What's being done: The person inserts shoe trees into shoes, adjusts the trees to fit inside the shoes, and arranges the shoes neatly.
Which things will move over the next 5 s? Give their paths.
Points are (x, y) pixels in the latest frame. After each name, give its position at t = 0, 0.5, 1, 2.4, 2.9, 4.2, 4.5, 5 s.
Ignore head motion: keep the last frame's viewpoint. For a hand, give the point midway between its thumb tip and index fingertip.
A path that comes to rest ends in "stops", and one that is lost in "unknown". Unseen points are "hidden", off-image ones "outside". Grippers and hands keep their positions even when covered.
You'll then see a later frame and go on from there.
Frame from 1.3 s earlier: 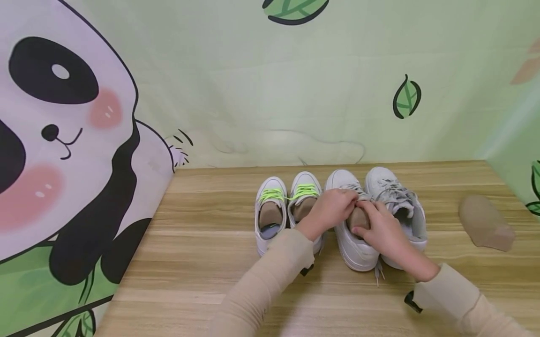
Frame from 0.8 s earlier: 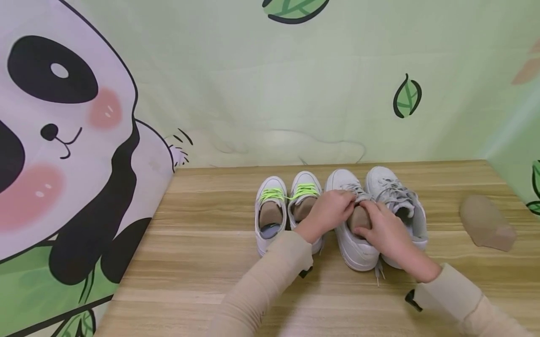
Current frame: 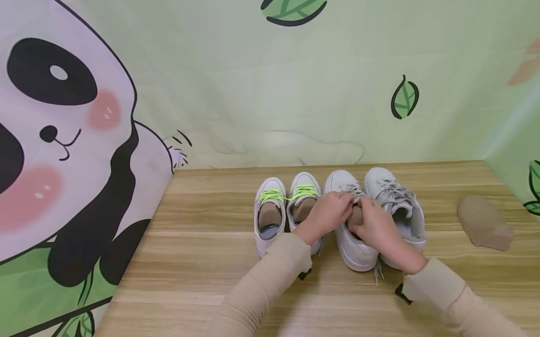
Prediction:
right hand: (345, 213) (344, 210) (348, 206) (348, 202) (347, 201) (356, 199) (359, 201) (379, 193)

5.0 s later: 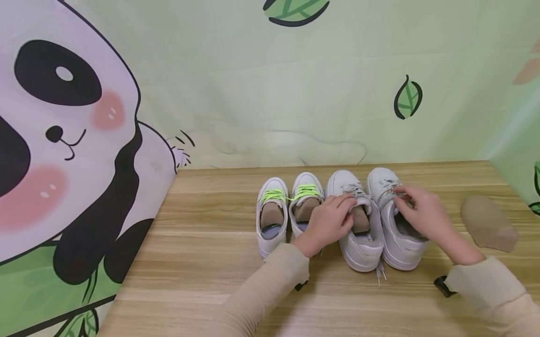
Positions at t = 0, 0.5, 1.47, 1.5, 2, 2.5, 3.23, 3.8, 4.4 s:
left hand: (343, 203) (343, 204) (349, 203) (349, 203) (361, 204) (367, 207) (373, 207) (376, 205) (379, 205)
right hand: (381, 193) (398, 189) (420, 191) (420, 191) (430, 193) (436, 196) (453, 202) (458, 205) (462, 211)

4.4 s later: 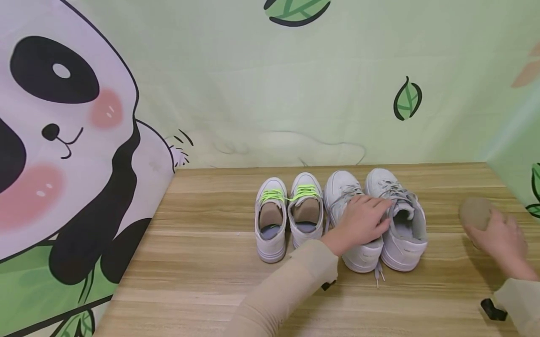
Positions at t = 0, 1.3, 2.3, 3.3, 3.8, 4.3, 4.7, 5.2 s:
brown cardboard shoe tree: (482, 219) (483, 219) (483, 220) (482, 220) (482, 222) (482, 222) (480, 217) (472, 208)
right hand: (460, 212) (465, 217) (469, 221) (466, 219) (467, 219) (467, 216) (462, 211) (455, 203)

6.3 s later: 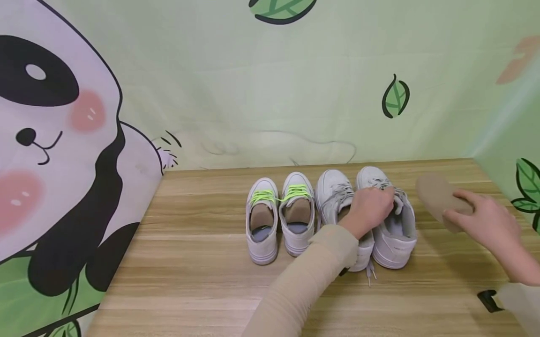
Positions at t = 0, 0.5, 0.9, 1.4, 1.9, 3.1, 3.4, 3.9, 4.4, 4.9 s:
brown cardboard shoe tree: (441, 200) (441, 207) (438, 213) (432, 223) (424, 230) (414, 233) (412, 233) (411, 233) (409, 232) (404, 230)
left hand: (374, 197) (374, 197) (375, 197) (374, 196) (374, 196) (378, 194) (383, 201) stops
right hand: (431, 198) (430, 203) (427, 208) (422, 216) (413, 221) (403, 223) (401, 224) (401, 225) (399, 224) (395, 222)

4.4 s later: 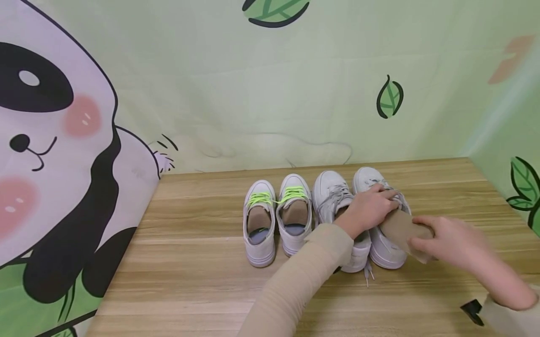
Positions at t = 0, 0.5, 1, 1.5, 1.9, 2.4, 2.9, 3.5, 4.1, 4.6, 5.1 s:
brown cardboard shoe tree: (405, 232) (400, 230) (401, 229) (399, 229) (397, 226) (398, 223) (396, 222) (395, 222) (394, 220) stops
left hand: (381, 203) (380, 203) (381, 204) (381, 205) (381, 205) (380, 196) (372, 193) (372, 195) stops
right hand: (395, 224) (392, 222) (392, 222) (390, 223) (387, 220) (388, 216) (388, 217) (388, 216) (386, 213) stops

